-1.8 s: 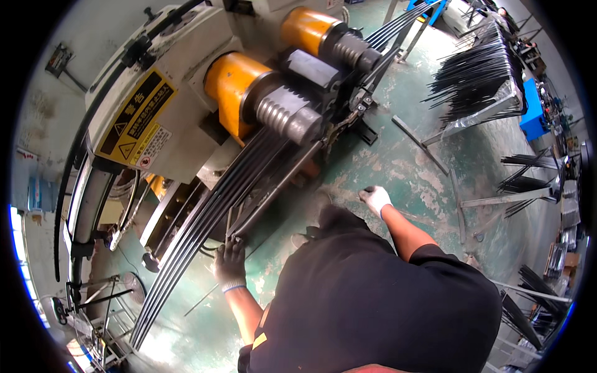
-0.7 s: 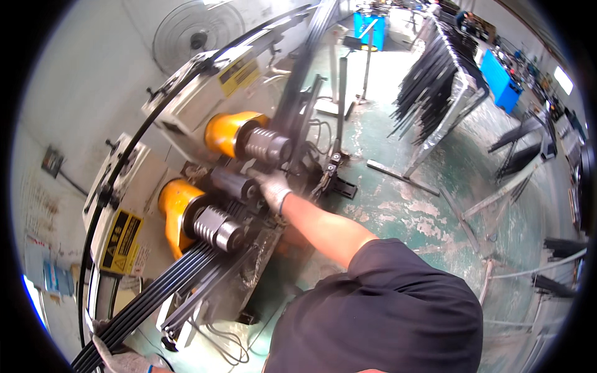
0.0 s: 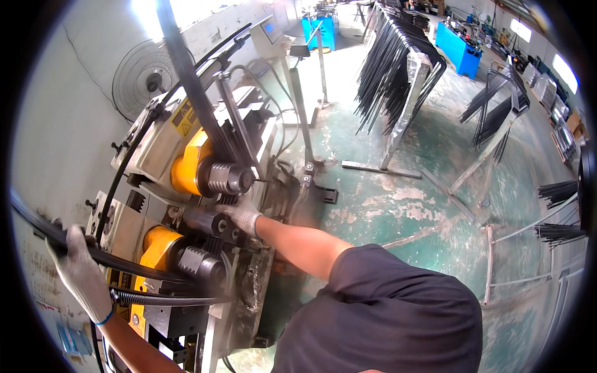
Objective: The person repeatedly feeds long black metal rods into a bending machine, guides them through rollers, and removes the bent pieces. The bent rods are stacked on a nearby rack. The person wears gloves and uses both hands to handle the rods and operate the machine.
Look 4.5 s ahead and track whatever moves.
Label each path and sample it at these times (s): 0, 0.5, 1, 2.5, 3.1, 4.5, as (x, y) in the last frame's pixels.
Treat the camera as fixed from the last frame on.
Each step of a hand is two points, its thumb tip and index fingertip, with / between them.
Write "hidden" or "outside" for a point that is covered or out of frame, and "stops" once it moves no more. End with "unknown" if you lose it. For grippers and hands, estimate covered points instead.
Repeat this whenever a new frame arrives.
bundle of long black metal rods: (220, 227) (219, 225) (216, 227) (226, 237) (226, 248) (519, 113)
left hand: (68, 229)/(62, 226) (73, 222)/(66, 216) (73, 223)/(67, 220) (73, 252)/(73, 249) (74, 257)/(80, 262) (465, 188)/(460, 186)
right hand: (218, 206)/(223, 197) (216, 210)/(218, 202) (224, 214)/(215, 211) (226, 216)/(226, 215) (225, 219)/(225, 216) (522, 114)/(523, 115)

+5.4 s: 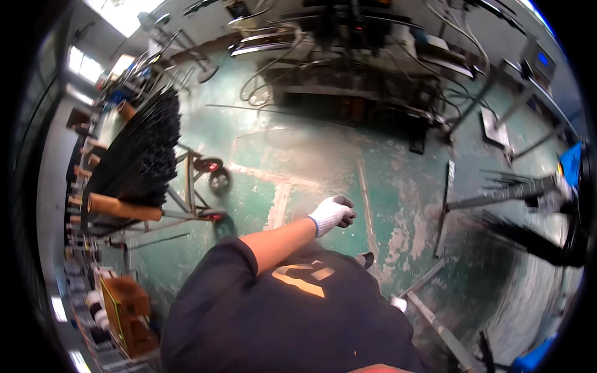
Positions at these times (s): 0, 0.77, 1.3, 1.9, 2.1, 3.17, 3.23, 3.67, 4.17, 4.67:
bundle of long black metal rods: hidden hidden (118, 160) (117, 156) (119, 155) (244, 106) (248, 100) (265, 46) (296, 25) (320, 24)
left hand: (352, 213)/(353, 208) (214, 208)/(215, 207) (208, 198)/(209, 196) (205, 210)/(206, 208) (205, 200)/(207, 198) (185, 90)/(188, 88) (174, 83)/(177, 80) (229, 31)/(235, 30) (212, 34)/(217, 32) (248, 33)/(252, 31)
right hand: (392, 296)/(399, 301) (154, 136)/(153, 118) (140, 151)/(145, 142) (146, 134)/(153, 127) (156, 127)/(162, 118) (414, 90)/(419, 90) (429, 94)/(433, 93) (349, 54)/(348, 53) (349, 36)/(354, 25) (357, 18)/(356, 18)

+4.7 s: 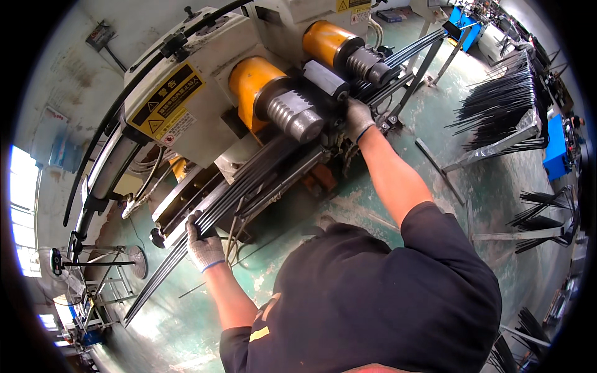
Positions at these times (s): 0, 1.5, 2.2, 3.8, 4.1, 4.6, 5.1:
bundle of long black metal rods: (303, 138) (279, 156) (204, 220) (314, 167) (306, 162) (318, 126) (322, 113)
left hand: (187, 225)/(189, 218) (180, 239)/(187, 222) (126, 308)/(129, 303) (239, 249)/(231, 240) (225, 228)/(231, 222) (236, 233)/(245, 225) (182, 237)/(185, 224)
right hand: (342, 94)/(337, 94) (370, 145)/(365, 128) (355, 199)/(353, 204) (355, 185)/(358, 182) (358, 181)/(360, 184) (377, 229)/(380, 234) (359, 143)/(358, 144)

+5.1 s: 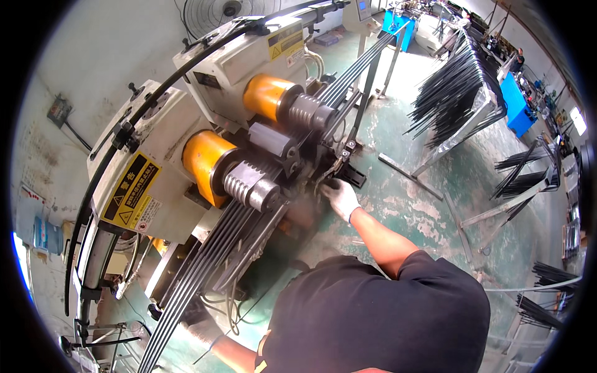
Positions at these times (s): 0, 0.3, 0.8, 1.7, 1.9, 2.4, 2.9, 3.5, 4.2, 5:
bundle of long black metal rods: (280, 166) (277, 163) (271, 166) (262, 162) (262, 163) (263, 162) (262, 163) (270, 174) (272, 181) (370, 199)
left hand: (180, 312)/(179, 298) (161, 324)/(154, 306) (60, 249)/(60, 233) (137, 73)/(131, 76) (137, 73)/(130, 78) (137, 73)/(128, 76) (139, 74)/(128, 78) (112, 95)/(110, 103) (103, 100)/(102, 119) (191, 324)/(144, 280)
right hand: (322, 186)/(321, 187) (311, 152)/(306, 151) (286, 132)/(286, 128) (286, 134)/(284, 130) (285, 133)/(284, 130) (287, 133)/(284, 128) (285, 136)/(284, 132) (287, 146)/(284, 142) (284, 153)/(280, 149) (378, 176)/(376, 175)

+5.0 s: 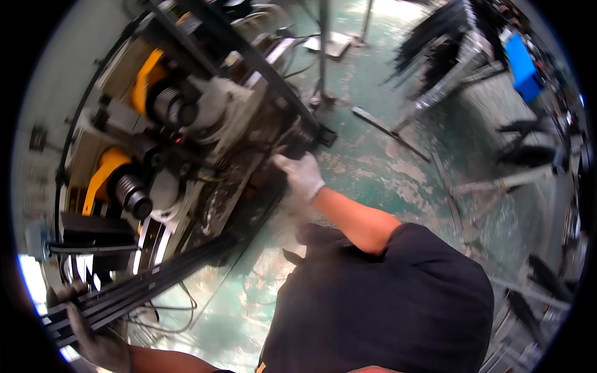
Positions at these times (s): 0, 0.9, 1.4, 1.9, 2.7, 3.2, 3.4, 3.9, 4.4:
bundle of long black metal rods: (275, 182) (559, 178) hidden hidden hidden hidden hidden hidden hidden
left hand: (67, 304)/(56, 283) (460, 212)/(459, 205) (471, 217)/(463, 209) (395, 309)/(386, 303) (344, 365)/(339, 366) outside/(326, 372) outside/(333, 369) (328, 365)/(324, 360) outside
right hand: (276, 156)/(277, 155) (557, 180)/(559, 182) (543, 156)/(545, 154) (394, 237)/(389, 224) outside outside outside outside (323, 243)/(326, 242)

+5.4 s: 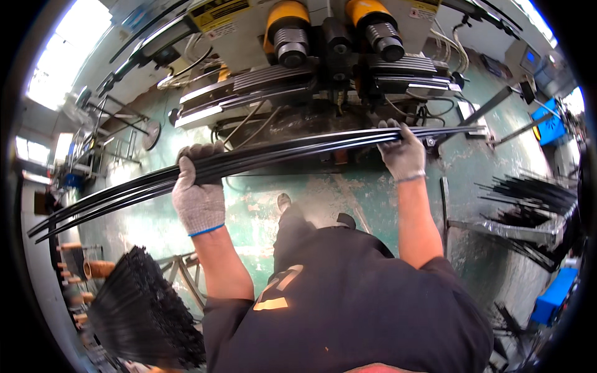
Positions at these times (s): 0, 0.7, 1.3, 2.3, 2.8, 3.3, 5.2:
bundle of long black metal rods: (271, 156) (316, 98) (330, 96) (305, 103) (283, 99) (244, 99) (324, 119)
left hand: (179, 161)/(186, 150) (168, 111)/(174, 106) (181, 99)/(189, 93) (200, 96)/(208, 93) (169, 111)/(182, 103) (117, 146)/(122, 142) (217, 137)/(224, 134)
right hand: (405, 127)/(395, 122) (377, 73)/(376, 68) (368, 61)/(358, 64) (377, 140)/(375, 128) (364, 134)/(365, 136) (331, 179)/(329, 186) (340, 167)/(344, 174)

